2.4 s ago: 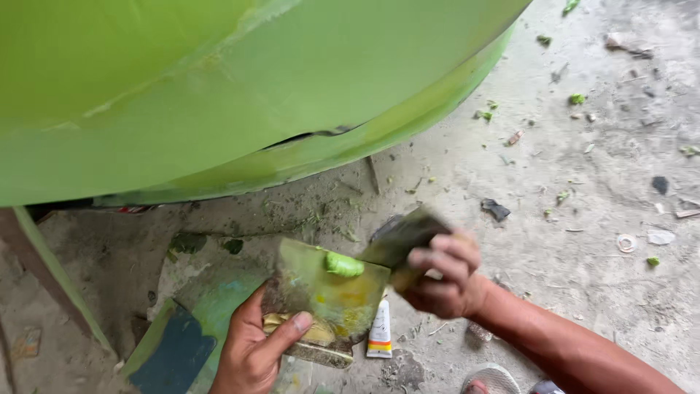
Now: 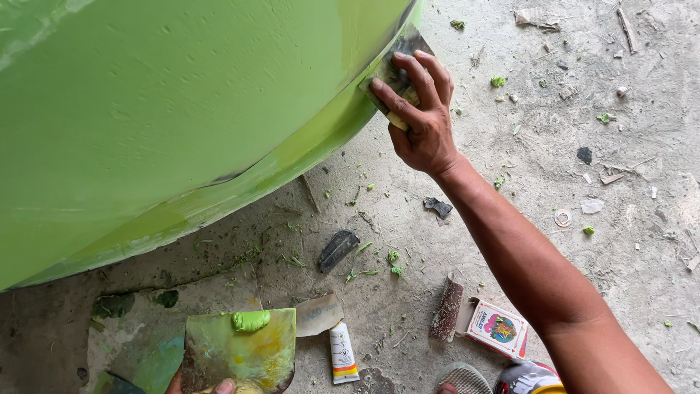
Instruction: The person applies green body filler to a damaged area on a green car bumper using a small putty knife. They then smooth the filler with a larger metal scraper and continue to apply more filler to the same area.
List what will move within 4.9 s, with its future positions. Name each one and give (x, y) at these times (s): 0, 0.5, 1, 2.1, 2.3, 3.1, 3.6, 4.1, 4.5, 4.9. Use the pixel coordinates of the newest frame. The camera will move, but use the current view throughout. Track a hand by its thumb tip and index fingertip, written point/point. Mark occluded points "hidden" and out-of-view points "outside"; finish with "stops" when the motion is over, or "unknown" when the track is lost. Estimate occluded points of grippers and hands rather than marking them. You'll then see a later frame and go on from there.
wide metal scraper with green filler blob: hidden hidden (243, 348) (296, 353) (296, 350) (288, 342) (288, 349) (293, 354) (287, 360) (252, 367)
metal putty scraper with yellowish grip: (398, 79) (395, 91) (393, 96) (392, 163) (386, 122) (402, 85) (379, 145) (369, 143) (373, 144) (342, 321)
right hand: (400, 110)/(373, 87) (397, 120)/(371, 99) (396, 128)/(367, 104) (392, 184)/(367, 168) (384, 154)/(359, 126) (405, 114)/(381, 91) (379, 166)/(362, 143) (365, 173)/(343, 145) (378, 172)/(354, 145) (350, 355)/(350, 363)

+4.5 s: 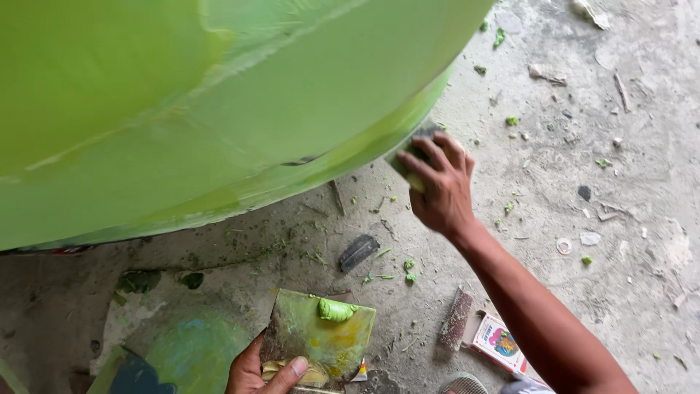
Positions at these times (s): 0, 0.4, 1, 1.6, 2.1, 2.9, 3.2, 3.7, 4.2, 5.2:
wide metal scraper with green filler blob: (317, 341) (296, 335) (260, 356) (243, 372) (250, 375) (199, 363) (238, 372) (281, 385) outside (193, 379)
metal putty scraper with yellowish grip: (417, 155) (376, 307) (342, 194) (324, 212) (367, 158) (338, 316) (295, 333) (308, 363) (302, 380) (271, 381)
left hand: (303, 356)/(292, 319) (281, 349)/(278, 306) (235, 378)/(221, 331) outside/(211, 338) outside/(210, 345) (192, 392)/(183, 357) outside/(212, 357) outside/(291, 379) outside/(259, 391) outside/(176, 366)
right hand: (417, 181)/(400, 154) (380, 339)/(381, 345) (326, 217)/(310, 190) (311, 232)/(296, 208) (349, 182)/(339, 148) (348, 314)/(342, 302) (283, 335)/(284, 332) (301, 369)/(300, 367) outside/(290, 390) (279, 390)/(242, 376)

